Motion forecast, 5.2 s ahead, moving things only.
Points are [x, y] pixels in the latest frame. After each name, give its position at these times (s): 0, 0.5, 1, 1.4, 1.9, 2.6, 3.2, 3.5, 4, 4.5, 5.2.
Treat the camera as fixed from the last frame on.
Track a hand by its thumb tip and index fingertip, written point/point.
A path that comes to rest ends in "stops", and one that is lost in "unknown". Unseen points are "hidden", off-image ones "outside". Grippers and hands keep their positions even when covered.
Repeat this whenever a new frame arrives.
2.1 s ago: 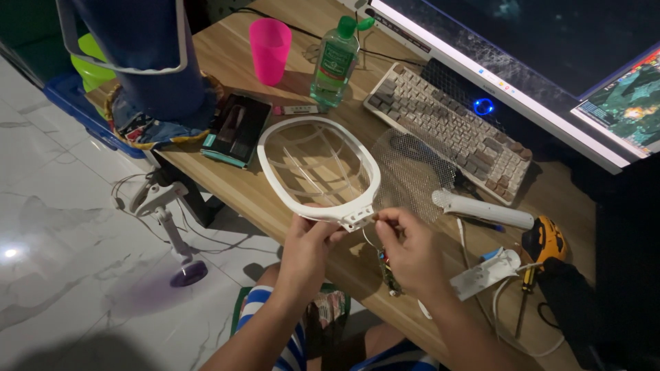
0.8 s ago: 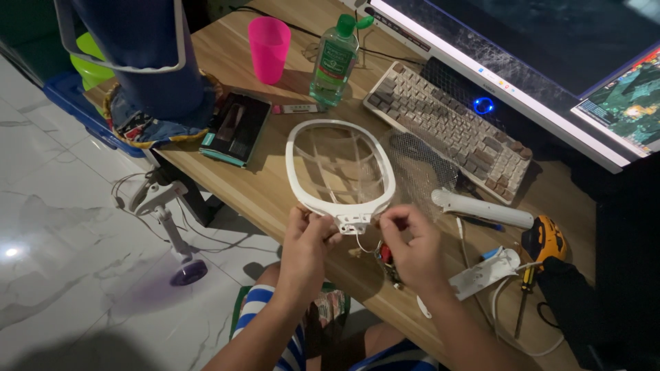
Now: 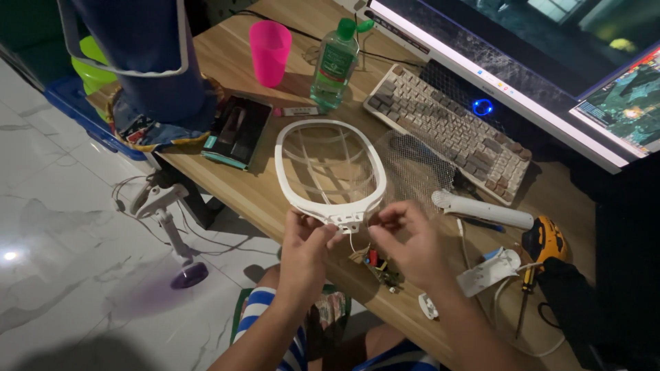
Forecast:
left hand: [330, 226]/[319, 203] [331, 227]/[321, 205] [335, 227]/[328, 204] [339, 227]/[331, 206] [343, 230]/[331, 200] [339, 232]/[328, 200] [337, 230]/[328, 203] [334, 233]/[328, 201] [334, 233]/[327, 202] [337, 233]/[330, 206] [339, 233]/[329, 200]
right hand: [374, 231]/[380, 220] [368, 229]/[372, 206] [372, 224]/[357, 204] [374, 223]/[362, 204] [380, 219]/[361, 199] [378, 216]/[359, 199] [380, 223]/[359, 205] [377, 219]/[361, 203] [375, 230]/[357, 205] [372, 230]/[359, 203] [374, 224]/[359, 207]

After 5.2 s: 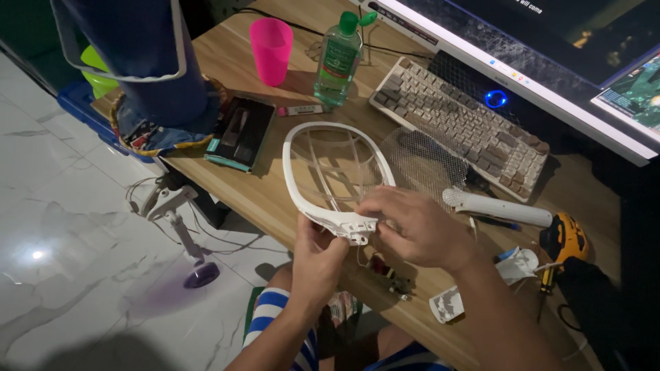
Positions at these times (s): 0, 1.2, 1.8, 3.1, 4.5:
left hand: [344, 236]/[333, 202] [341, 238]/[338, 206] [346, 235]/[337, 198] [347, 222]/[344, 188] [331, 226]/[333, 187]
right hand: [379, 227]/[363, 210] [367, 235]/[361, 213] [366, 237]/[358, 206] [375, 226]/[366, 202] [367, 228]/[369, 217]

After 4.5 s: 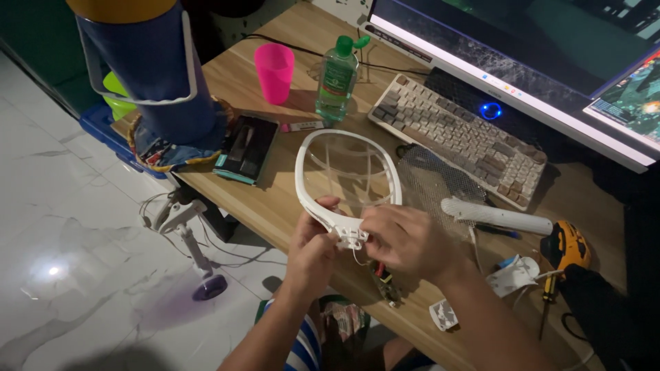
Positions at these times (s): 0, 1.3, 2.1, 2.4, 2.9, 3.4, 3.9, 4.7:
white oval mosquito swatter frame: [348, 182] [340, 177] [340, 175] [332, 178] [322, 166] [312, 167] [311, 169] [319, 173]
oval wire mesh sheet: [437, 185] [437, 185] [437, 185] [437, 185] [437, 185] [436, 201] [437, 202] [442, 206]
left hand: [332, 237]/[334, 199] [338, 243]/[334, 201] [339, 239]/[329, 205] [339, 237]/[327, 204] [348, 232]/[333, 210] [346, 224]/[328, 205] [348, 225]/[326, 203] [351, 228]/[329, 199]
right hand: [366, 237]/[368, 226] [372, 238]/[369, 225] [375, 247]/[369, 240] [376, 250]/[372, 248] [382, 250]/[383, 237] [456, 232]/[472, 234] [461, 221]/[477, 216] [477, 215]/[487, 195]

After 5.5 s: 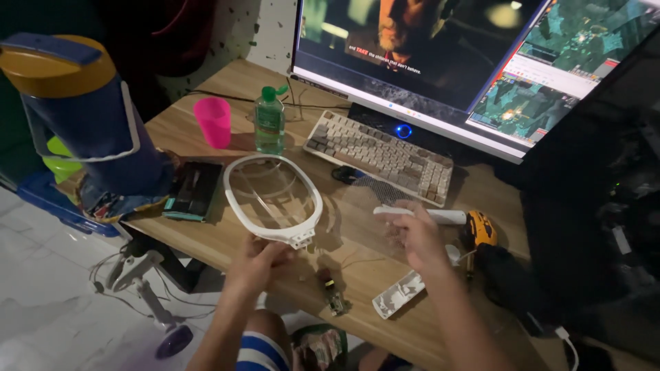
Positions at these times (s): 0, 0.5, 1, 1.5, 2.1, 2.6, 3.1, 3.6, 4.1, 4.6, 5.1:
oval wire mesh sheet: [373, 214] [374, 222] [375, 215] [365, 212] [365, 212] [367, 211] [368, 212] [364, 214] [364, 213] [359, 219] [362, 219]
left hand: [276, 242]/[268, 228] [278, 237]/[277, 221] [350, 163]/[353, 166] [350, 165]/[352, 168] [343, 162]/[346, 167] [343, 161]/[347, 165] [341, 160]/[343, 165] [375, 158]/[375, 137] [368, 173]/[368, 151] [373, 180]/[374, 151] [372, 178]/[371, 149]
right hand: [396, 219]/[393, 204] [399, 220]/[396, 203] [407, 213]/[402, 201] [401, 170]/[395, 172] [413, 163]/[401, 167] [406, 168]/[398, 171] [405, 166]/[396, 168] [393, 171]/[390, 167] [387, 171]/[379, 176] stops

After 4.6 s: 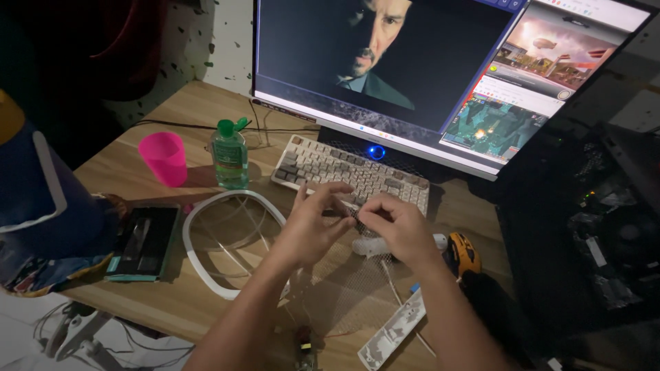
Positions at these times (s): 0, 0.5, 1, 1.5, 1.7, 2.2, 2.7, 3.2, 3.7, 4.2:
left hand: [353, 224]/[351, 191] [351, 222]/[348, 189] [353, 223]/[349, 190] [351, 222]/[349, 191] [352, 221]/[347, 189] [351, 220]/[345, 186] [352, 220]/[346, 187] [352, 218]/[345, 187] [351, 217]/[344, 184] [348, 216]/[339, 181]
right hand: [363, 217]/[362, 219] [367, 214]/[363, 217] [365, 217]/[364, 219] [365, 213]/[365, 217] [366, 212]/[365, 216] [377, 203]/[368, 206] [365, 211]/[364, 215] stops

